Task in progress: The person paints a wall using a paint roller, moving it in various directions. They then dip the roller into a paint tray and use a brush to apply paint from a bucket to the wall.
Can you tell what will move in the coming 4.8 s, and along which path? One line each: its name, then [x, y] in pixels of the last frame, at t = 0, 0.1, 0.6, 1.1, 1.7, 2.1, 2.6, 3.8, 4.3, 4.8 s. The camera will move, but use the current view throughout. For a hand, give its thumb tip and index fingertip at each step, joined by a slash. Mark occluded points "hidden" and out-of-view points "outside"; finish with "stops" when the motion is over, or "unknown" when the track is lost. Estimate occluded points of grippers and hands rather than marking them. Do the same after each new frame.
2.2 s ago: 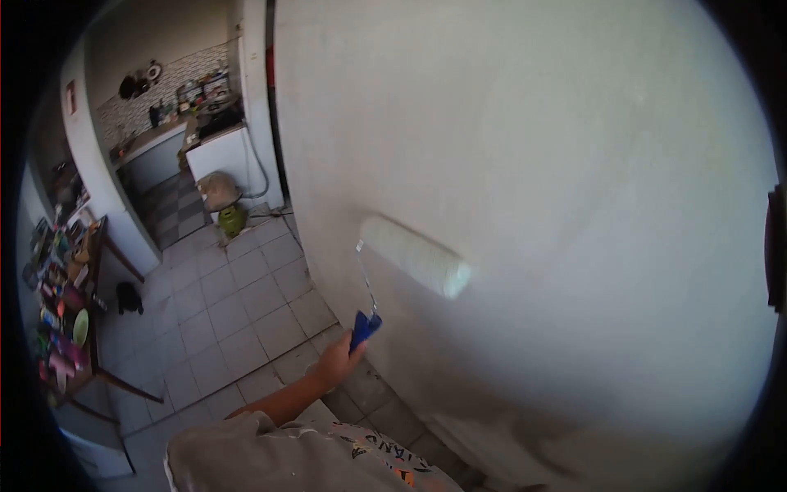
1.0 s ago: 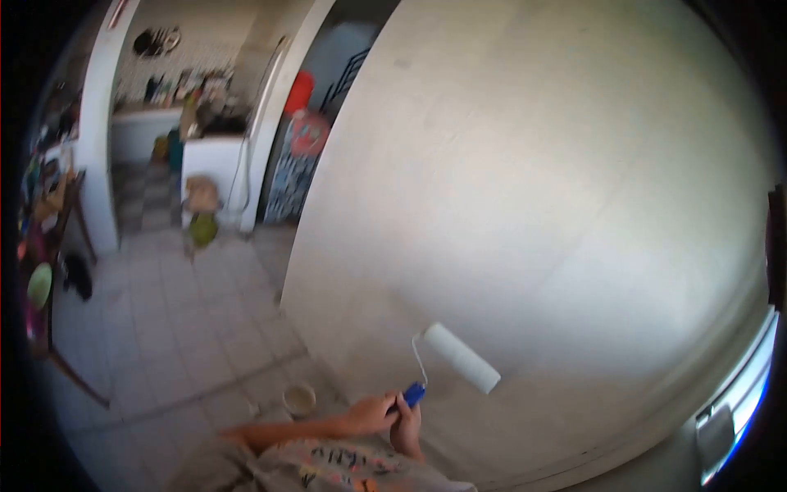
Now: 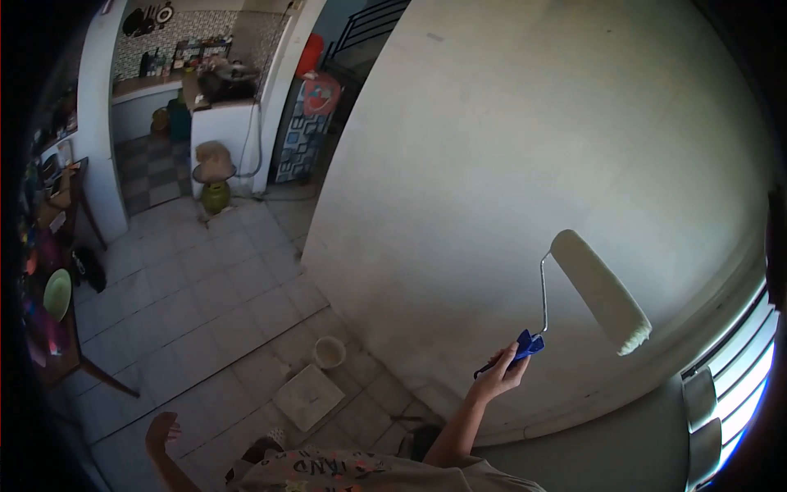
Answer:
paint roller with blue handle: [593, 290] [586, 301] [577, 293] [484, 130] [433, 9] outside outside outside outside outside
left hand: [171, 415]/[174, 417] [156, 421]/[159, 421] [125, 384]/[127, 389] [149, 344]/[145, 347] [164, 201]/[162, 203] [201, 162]/[196, 170] [293, 131]/[290, 135] [322, 53]/[329, 48] [324, 60]/[332, 59] [324, 59]/[333, 58]
right hand: [515, 343]/[513, 342] [511, 358]/[507, 354] [451, 364]/[476, 369] [371, 248]/[443, 261] [417, 54]/[434, 41] [446, 13]/[458, 3] outside outside outside outside

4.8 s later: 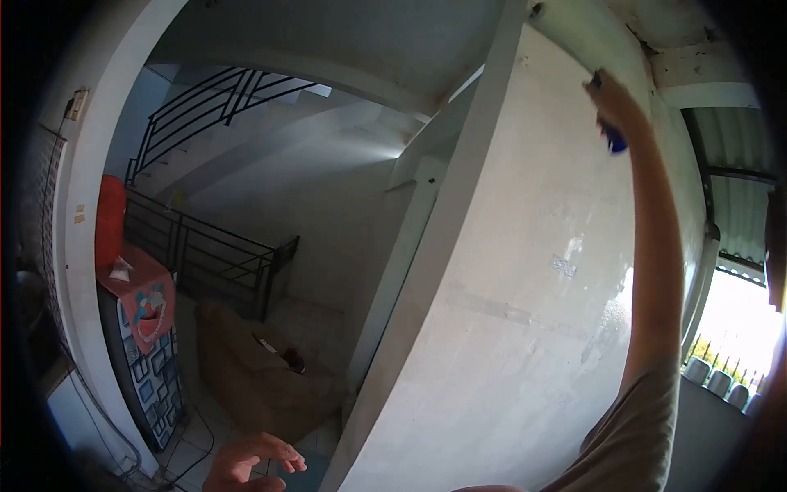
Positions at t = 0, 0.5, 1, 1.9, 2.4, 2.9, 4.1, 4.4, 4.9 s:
paint roller with blue handle: [580, 43] [571, 63] [567, 56] [416, 460] [482, 472] outside outside outside [622, 422]
left hand: [280, 490]/[292, 458] outside/[276, 477] outside/[232, 475] outside/[207, 491] outside/[218, 487] outside/[172, 478] [275, 484]/[283, 467] [323, 476]/[326, 460] [370, 442]/[352, 426]
right hand: [583, 78]/[593, 81] [578, 126]/[598, 112] [571, 113]/[591, 96] outside [492, 414]/[508, 393] outside outside outside [598, 489]/[614, 464]

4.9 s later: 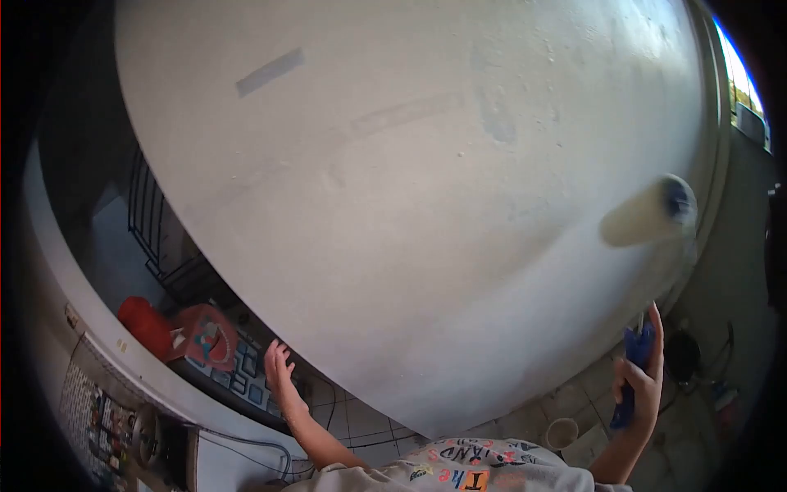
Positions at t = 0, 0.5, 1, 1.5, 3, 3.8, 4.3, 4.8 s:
paint roller with blue handle: [646, 219] [522, 238] [539, 327] outside [601, 463] [600, 441] [592, 439] [592, 439]
left hand: [275, 352]/[275, 340] [264, 359]/[268, 346] [440, 367]/[445, 351] [480, 373]/[486, 372] [570, 391]/[572, 388] [571, 410]/[577, 404] stops
right hand: [624, 363]/[655, 305] [537, 334]/[567, 292] [540, 403]/[559, 380] outside [611, 483]/[615, 478] [607, 445]/[609, 442] [586, 419]/[593, 414] [552, 475]/[554, 479]

